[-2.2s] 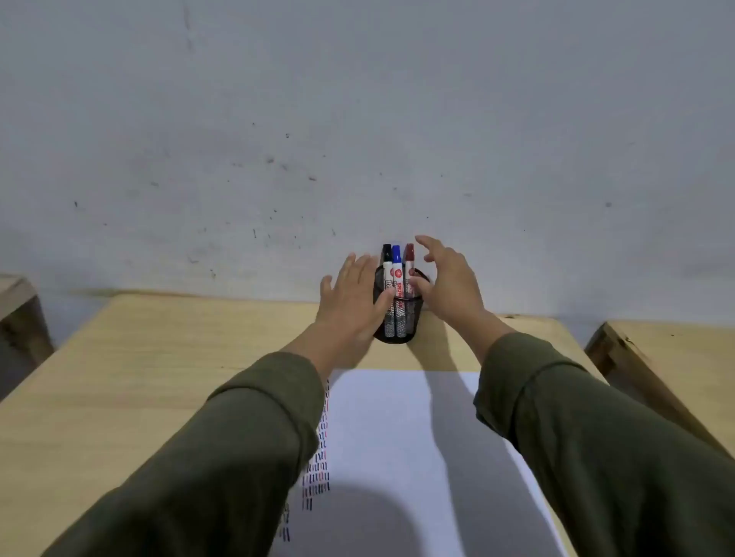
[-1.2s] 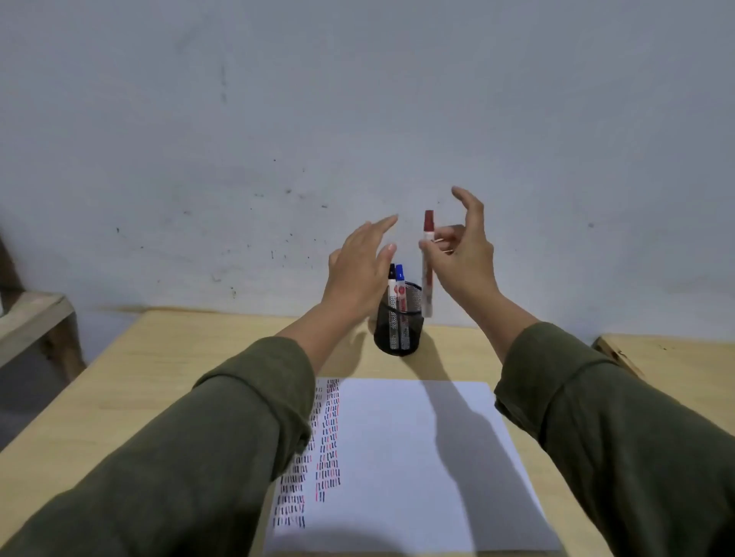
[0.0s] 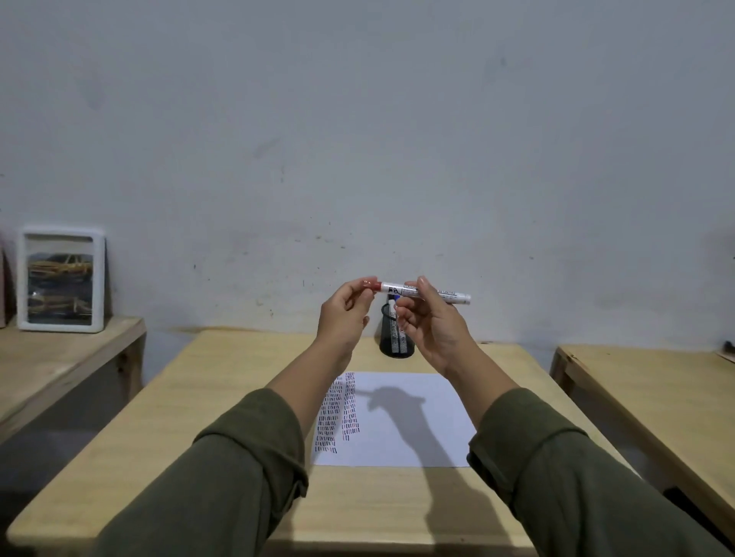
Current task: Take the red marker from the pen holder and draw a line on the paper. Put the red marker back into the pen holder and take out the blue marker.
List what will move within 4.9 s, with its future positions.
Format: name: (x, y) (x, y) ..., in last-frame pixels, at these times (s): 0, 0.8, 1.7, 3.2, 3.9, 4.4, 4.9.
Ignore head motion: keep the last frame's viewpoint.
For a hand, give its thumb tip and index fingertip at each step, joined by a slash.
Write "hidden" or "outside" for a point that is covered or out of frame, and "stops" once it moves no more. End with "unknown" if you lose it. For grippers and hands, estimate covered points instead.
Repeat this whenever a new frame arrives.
red marker: (418, 293) (406, 343) (391, 426) (387, 340) (400, 325) (402, 305) (419, 274)
red marker cap: (371, 285) (318, 342) (310, 427) (340, 337) (355, 320) (400, 270) (430, 253)
left hand: (370, 291)/(379, 280) (323, 336)/(321, 334) (326, 424)/(315, 414) (337, 325)/(339, 332) (353, 312)/(355, 317) (393, 273)/(393, 278) (395, 304)/(379, 292)
right hand: (417, 278)/(405, 287) (399, 331)/(390, 330) (372, 423)/(369, 427) (362, 334)/(356, 333) (371, 322)/(367, 318) (401, 308)/(407, 302) (420, 278)/(429, 242)

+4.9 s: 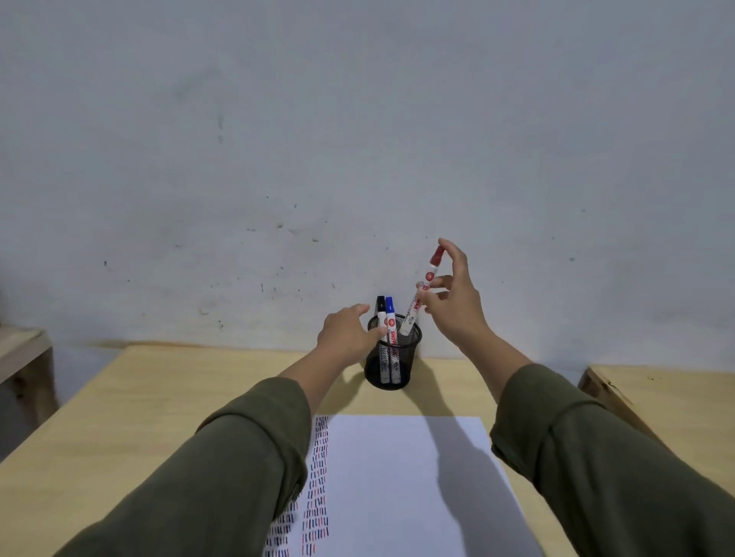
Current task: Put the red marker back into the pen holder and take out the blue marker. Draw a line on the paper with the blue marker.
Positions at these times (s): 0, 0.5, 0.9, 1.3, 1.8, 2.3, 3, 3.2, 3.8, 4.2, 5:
red marker: (423, 291) (408, 329) (403, 331) (399, 336) stops
blue marker: (393, 339) (393, 339) (393, 339) (394, 337) (411, 286) (409, 376) (447, 520) (431, 555) outside outside (373, 552)
red marker cap: (438, 255) (410, 301) (402, 303) stops
blue marker cap: (389, 304) (389, 304) (389, 304) (393, 305) (433, 257) (370, 315) (350, 413) (346, 439) (267, 452) (216, 527) (228, 536)
left hand: (385, 325)/(364, 302) (388, 335)/(373, 315) (387, 338)/(377, 320) (388, 338)/(376, 322) (376, 303)/(369, 293) (371, 308)/(376, 298) (356, 403)/(359, 393) (350, 439)/(363, 419) (255, 434)/(269, 435) (235, 525)/(232, 531) outside/(234, 487)
right hand: (422, 290)/(436, 238) (408, 315)/(405, 290) (403, 314)/(397, 291) (392, 316)/(393, 295) (422, 267)/(442, 247) (382, 327)/(390, 305) (395, 412)/(371, 423) (409, 432)/(368, 448) (383, 460)/(379, 480) (361, 521)/(347, 512) (349, 526)/(338, 527)

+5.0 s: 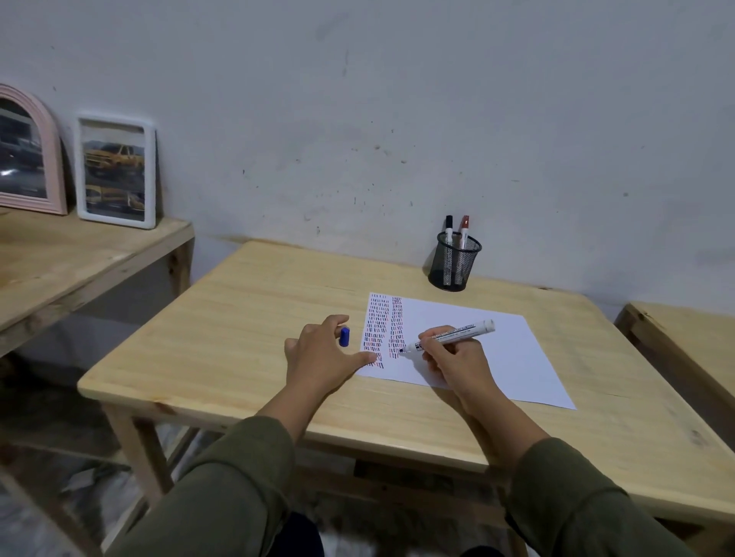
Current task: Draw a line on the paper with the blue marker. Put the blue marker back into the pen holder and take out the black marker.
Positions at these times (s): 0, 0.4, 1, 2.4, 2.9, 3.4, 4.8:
blue marker: (448, 338) (446, 340) (451, 339) (454, 297) (447, 270) (466, 254) (455, 249)
blue marker cap: (343, 336) (343, 336) (341, 333) (403, 283) (411, 246) (461, 211) (455, 221)
left hand: (378, 348)/(345, 313) (377, 348)/(344, 313) (348, 332)/(354, 323) (401, 278)/(407, 269) (407, 237)/(412, 231) (464, 206)/(458, 204) (453, 240)/(441, 227)
right hand: (426, 339)/(418, 340) (423, 342)/(416, 344) (427, 340)/(420, 339) (427, 286)/(412, 279) (470, 262)/(439, 254) (464, 254)/(472, 220) (456, 228)/(455, 204)

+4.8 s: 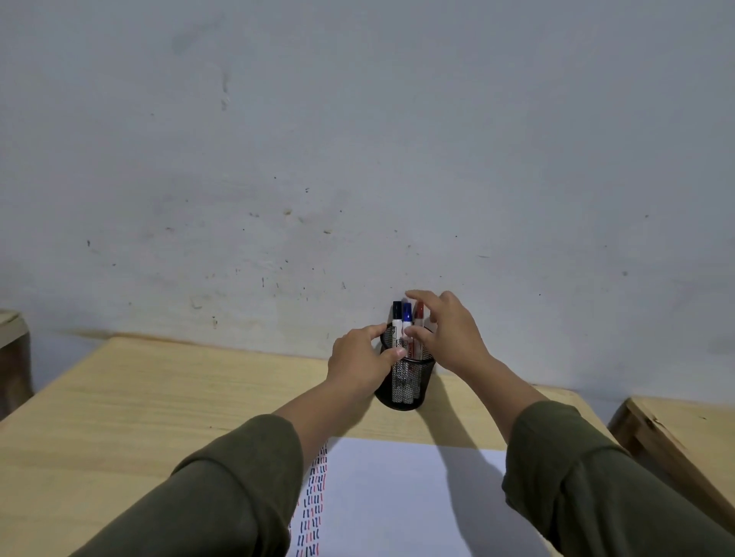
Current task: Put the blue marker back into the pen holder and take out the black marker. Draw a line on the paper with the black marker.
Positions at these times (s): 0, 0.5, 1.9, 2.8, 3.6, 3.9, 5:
black marker: (397, 347) (410, 344) outside outside outside outside outside
black marker cap: (397, 310) (409, 315) outside outside (231, 521) outside (215, 555)
left hand: (403, 345)/(387, 319) (404, 344)/(385, 319) (361, 524)/(376, 518) (323, 509)/(352, 548) (233, 483)/(232, 492) outside/(216, 555) outside/(228, 513)
right hand: (408, 323)/(405, 287) (400, 329)/(408, 308) outside outside outside outside outside

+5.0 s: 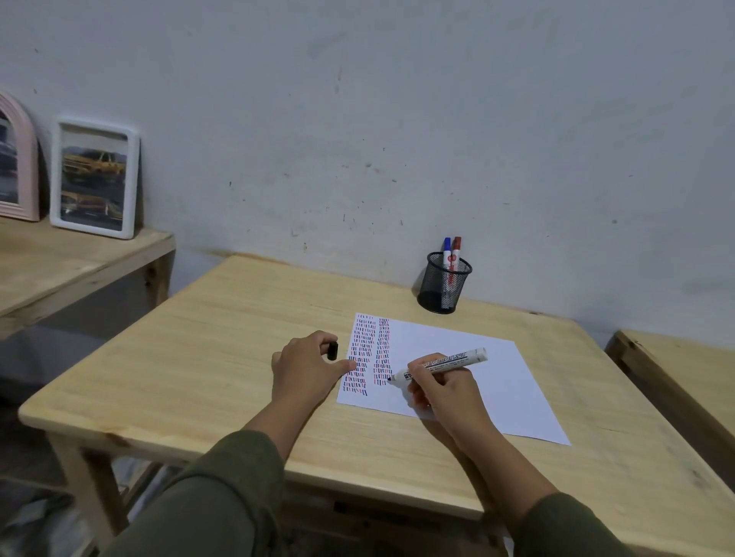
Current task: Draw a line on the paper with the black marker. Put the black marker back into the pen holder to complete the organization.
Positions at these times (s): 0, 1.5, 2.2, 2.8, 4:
black marker: (438, 366) (462, 316) (479, 314) (470, 290) (441, 268)
black marker cap: (332, 350) (383, 289) (417, 294) (447, 242) (442, 242)
left hand: (356, 355)/(336, 335) (380, 283)/(383, 279) (417, 282)/(417, 286) (441, 233)/(443, 224) (443, 263)/(432, 248)
right hand: (411, 366)/(406, 377) (433, 302)/(417, 298) (449, 297)/(430, 293) (474, 265)/(449, 262) (438, 255)/(437, 231)

